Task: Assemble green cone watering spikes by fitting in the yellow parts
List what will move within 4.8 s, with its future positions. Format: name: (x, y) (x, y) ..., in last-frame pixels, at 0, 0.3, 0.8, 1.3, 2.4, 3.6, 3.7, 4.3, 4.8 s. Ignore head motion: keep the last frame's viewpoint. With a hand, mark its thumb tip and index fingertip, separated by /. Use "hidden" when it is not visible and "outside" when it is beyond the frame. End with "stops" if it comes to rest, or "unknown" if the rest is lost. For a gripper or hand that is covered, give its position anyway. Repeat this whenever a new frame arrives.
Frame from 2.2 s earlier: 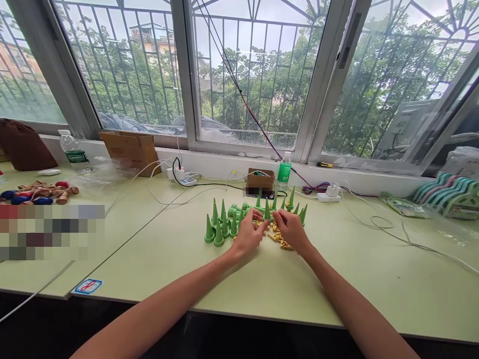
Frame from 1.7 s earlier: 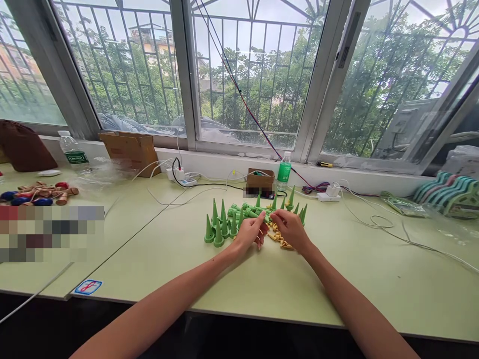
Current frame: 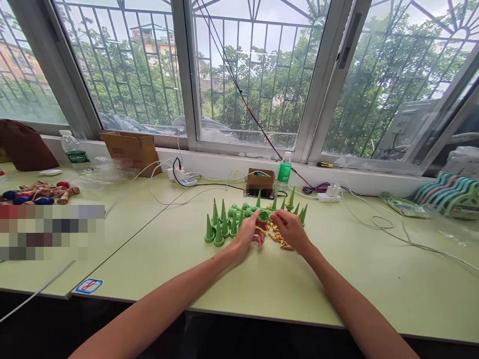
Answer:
left hand: (260, 209)/(266, 225) (263, 211)/(267, 226) (271, 219)/(270, 217) (273, 225)/(270, 214) (269, 220)/(264, 216) (272, 222)/(267, 219) (272, 222)/(267, 219) (259, 209)/(266, 226) (263, 213)/(269, 228)
right hand: (272, 214)/(275, 225) (274, 214)/(279, 225) (277, 211)/(284, 224) (275, 212)/(283, 225) (271, 216)/(278, 226) (274, 213)/(282, 226) (274, 213)/(282, 226) (274, 213)/(277, 224) (274, 214)/(278, 225)

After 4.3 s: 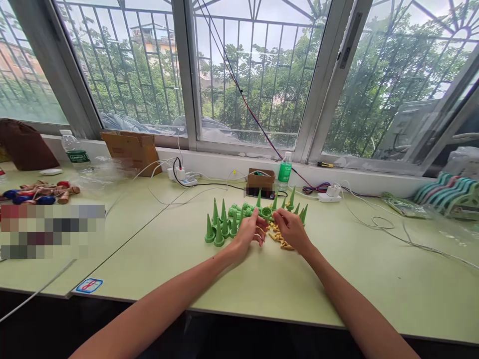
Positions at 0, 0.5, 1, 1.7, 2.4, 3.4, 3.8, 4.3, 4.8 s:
left hand: (260, 209)/(267, 226) (263, 213)/(269, 228) (273, 222)/(270, 213) (265, 212)/(263, 225) (268, 215)/(270, 231) (274, 224)/(269, 224) (272, 223)/(271, 221) (268, 215)/(263, 222) (266, 212)/(267, 227)

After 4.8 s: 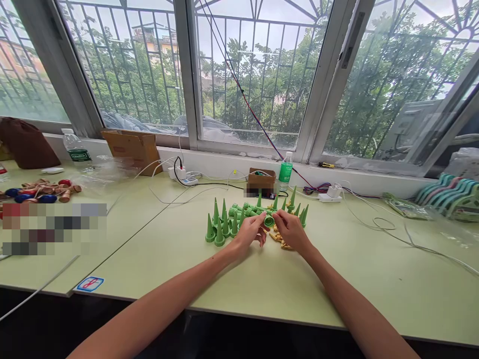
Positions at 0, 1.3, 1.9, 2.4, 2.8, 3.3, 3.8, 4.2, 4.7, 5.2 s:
left hand: (266, 212)/(268, 226) (271, 223)/(268, 226) (266, 213)/(264, 220) (266, 212)/(270, 227) (270, 216)/(268, 228) (272, 223)/(272, 215) (270, 223)/(272, 213) (265, 214)/(263, 217) (266, 213)/(268, 225) (273, 222)/(270, 224)

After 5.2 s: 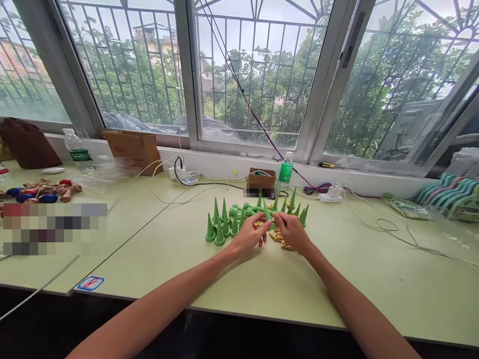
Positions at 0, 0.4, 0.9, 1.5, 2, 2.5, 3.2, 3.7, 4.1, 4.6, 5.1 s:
left hand: (273, 222)/(270, 224) (273, 224)/(269, 223) (272, 220)/(267, 219) (267, 211)/(270, 228) (270, 216)/(271, 228) (275, 223)/(272, 220) (272, 224)/(274, 215) (270, 224)/(273, 215) (262, 209)/(264, 223) (269, 215)/(271, 225) (276, 224)/(271, 226)

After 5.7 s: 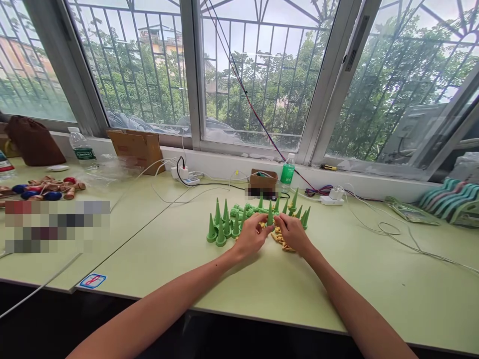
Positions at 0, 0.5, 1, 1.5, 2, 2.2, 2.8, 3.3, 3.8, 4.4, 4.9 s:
left hand: (274, 226)/(273, 222) (274, 226)/(277, 221) (271, 223)/(271, 223) (269, 215)/(267, 221) (269, 215)/(269, 231) (272, 217)/(270, 231) (277, 225)/(272, 225) (276, 223)/(270, 221) (266, 212)/(269, 227) (271, 216)/(271, 228) (276, 223)/(269, 230)

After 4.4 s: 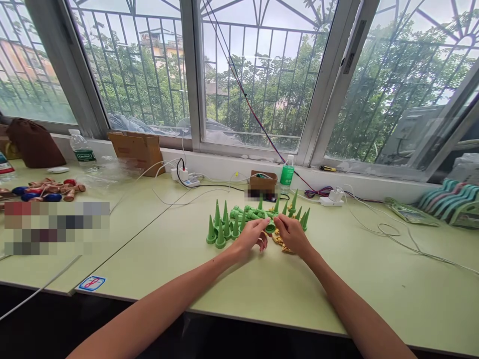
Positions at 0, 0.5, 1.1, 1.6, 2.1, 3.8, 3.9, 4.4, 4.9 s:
left hand: (271, 218)/(271, 230) (276, 224)/(269, 231) (276, 227)/(271, 228) (272, 226)/(272, 227) (270, 220)/(265, 217) (273, 221)/(270, 214) (272, 220)/(269, 214) (272, 221)/(269, 223) (272, 221)/(270, 221)

